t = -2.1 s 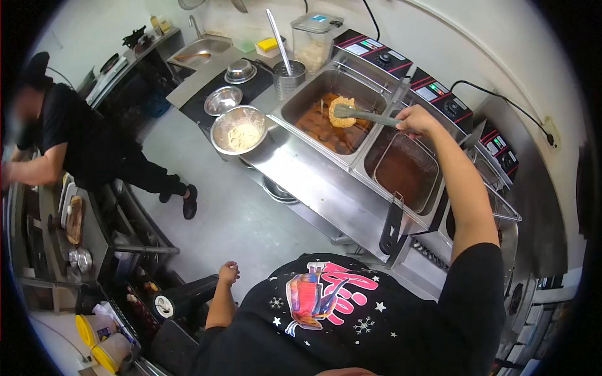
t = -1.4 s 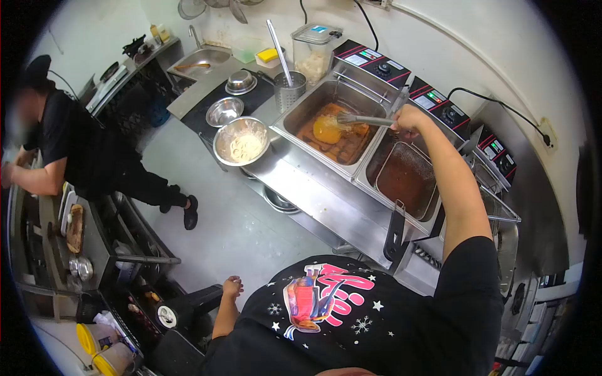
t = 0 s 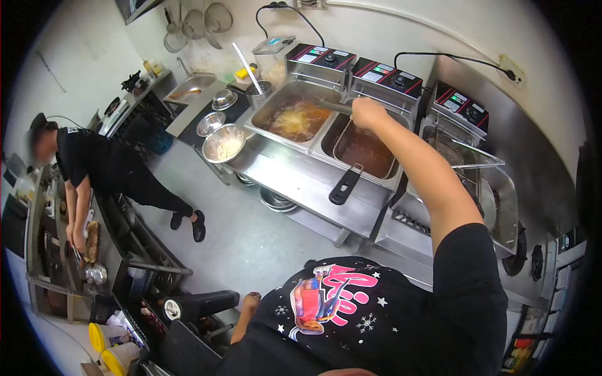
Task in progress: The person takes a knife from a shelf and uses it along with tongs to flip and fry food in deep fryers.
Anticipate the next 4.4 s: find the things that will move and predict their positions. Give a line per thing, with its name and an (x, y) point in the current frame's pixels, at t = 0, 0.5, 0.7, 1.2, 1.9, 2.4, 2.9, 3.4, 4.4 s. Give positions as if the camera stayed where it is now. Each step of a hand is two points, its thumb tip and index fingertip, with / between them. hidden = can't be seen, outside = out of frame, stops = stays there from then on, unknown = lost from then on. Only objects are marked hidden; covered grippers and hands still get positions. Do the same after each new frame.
long metal tongs: (337, 107) (462, 99) (500, 140) (510, 189) (503, 188) (505, 186) (505, 169) (514, 183) (511, 184)
wire fry basket with black handle: (364, 150) (364, 150) (364, 150) (364, 150) (364, 150) (364, 150) (364, 150) (370, 145) (364, 124)
left hand: (261, 294)/(260, 293) (281, 301)/(279, 299) (289, 304)/(287, 301) (285, 304)/(284, 302) (283, 341)/(281, 340) (311, 328)/(307, 326) (322, 187)/(327, 194) (354, 200)/(355, 195) (330, 215)/(327, 194)
right hand: (353, 115)/(360, 113) (484, 118)/(483, 132) (521, 177)/(516, 182) (518, 232)/(519, 221) (506, 223)/(512, 214) (512, 215)/(519, 203) (515, 201)/(522, 186) (517, 222)/(526, 209) (511, 226)/(522, 213)

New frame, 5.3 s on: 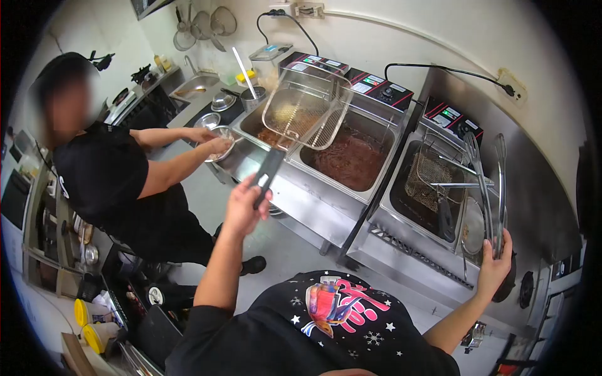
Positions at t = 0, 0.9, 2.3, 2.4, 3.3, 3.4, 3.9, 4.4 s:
long metal tongs: (490, 196) (498, 222) (487, 190) (501, 210) (511, 355) (516, 344) (530, 269) (538, 250)
wire fry basket with black handle: (306, 108) (292, 107) stops
left hand: (258, 187)/(262, 173) (233, 98)/(238, 103) (269, 309)/(269, 307) (274, 309)/(273, 306) (251, 325)/(250, 321) (254, 324)/(253, 321) (271, 359)/(269, 357) (293, 349)/(290, 346)
right hand: (490, 243)/(504, 230) (488, 269)/(504, 259) (490, 233)/(494, 226) (496, 242)/(492, 238) (493, 373)/(490, 361) (501, 362)/(497, 350) (522, 289)/(514, 280) (528, 274)/(520, 265)

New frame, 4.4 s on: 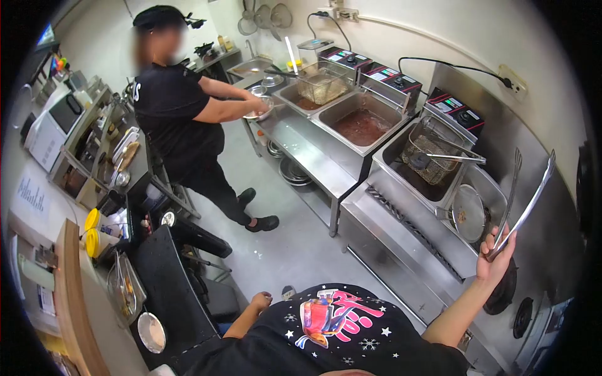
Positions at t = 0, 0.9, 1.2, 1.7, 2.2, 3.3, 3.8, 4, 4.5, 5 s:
long metal tongs: (524, 205) (535, 228) (531, 216) (527, 216) (530, 221) (526, 215) (521, 212) (524, 213) (534, 213) (533, 214)
left hand: (271, 297)/(270, 295) (278, 290)/(277, 288) (271, 299)/(270, 297) (273, 295)/(272, 294) (277, 289)/(277, 286) (263, 300)/(262, 299) (275, 293)/(273, 290) (291, 267)/(287, 255) (361, 81)/(363, 33) (359, 113)/(365, 80)
right hand: (514, 233)/(505, 222) (523, 257)/(516, 244) (519, 248)/(511, 237) (518, 246)/(509, 234) (520, 251)/(512, 238) (518, 244)/(509, 233) (515, 243)/(506, 233) (518, 243)/(509, 232) (521, 254)/(516, 242) (523, 253)/(518, 242)

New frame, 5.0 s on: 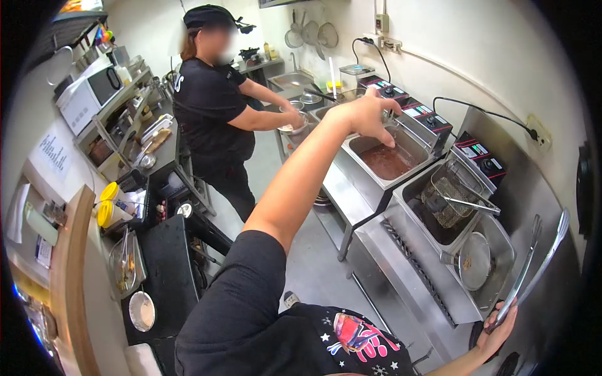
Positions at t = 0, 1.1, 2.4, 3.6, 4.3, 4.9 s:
long metal tongs: (533, 271) (486, 194) (452, 178) (482, 225) (484, 231) (491, 211)
left hand: (387, 150)/(397, 119) (317, 181)/(330, 158) (334, 182)/(354, 162) (274, 271)/(271, 266) (260, 276)/(258, 272) (288, 294)/(284, 291)
right hand: (516, 308)/(514, 296) (511, 220)/(511, 216) (482, 186)/(482, 187) (484, 269)/(490, 263) (481, 275)/(489, 271) (497, 249)/(502, 243)

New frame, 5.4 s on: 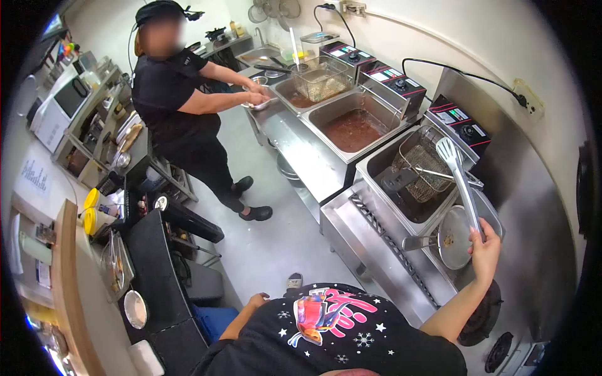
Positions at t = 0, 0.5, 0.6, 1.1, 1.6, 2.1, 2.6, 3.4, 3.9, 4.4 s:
long metal tongs: (463, 188) (462, 180) (464, 176) (470, 191) (473, 223) (485, 211) (485, 194) (490, 196) (494, 218) (493, 241)
left hand: (272, 301)/(268, 297) (272, 305)/(267, 301) (273, 310)/(269, 306) (249, 308)/(246, 303) (237, 323)/(234, 319) (244, 314)/(242, 310) (249, 313)/(245, 310) (269, 310)/(265, 306) (254, 304)/(252, 300) (233, 321)/(231, 319)
right hand: (475, 229)/(479, 219) (474, 225)/(479, 215) (474, 224)/(479, 214) (477, 238)/(483, 228) (471, 273)/(482, 263) (481, 264)/(492, 254) (486, 243)/(494, 235) (492, 241)/(500, 232) (489, 268)/(497, 261) (480, 296)/(492, 285)

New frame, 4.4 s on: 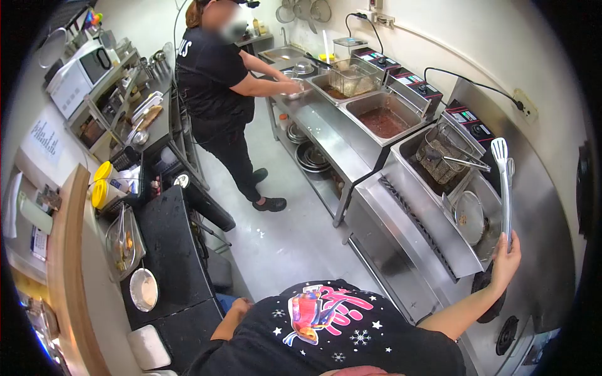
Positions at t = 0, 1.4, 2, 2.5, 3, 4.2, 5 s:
long metal tongs: (506, 193) (495, 171) (498, 176) stops
left hand: (254, 304)/(250, 303) (274, 292)/(270, 290) stops
right hand: (504, 233)/(510, 230) (499, 207)/(504, 204) (501, 214)/(505, 211) stops

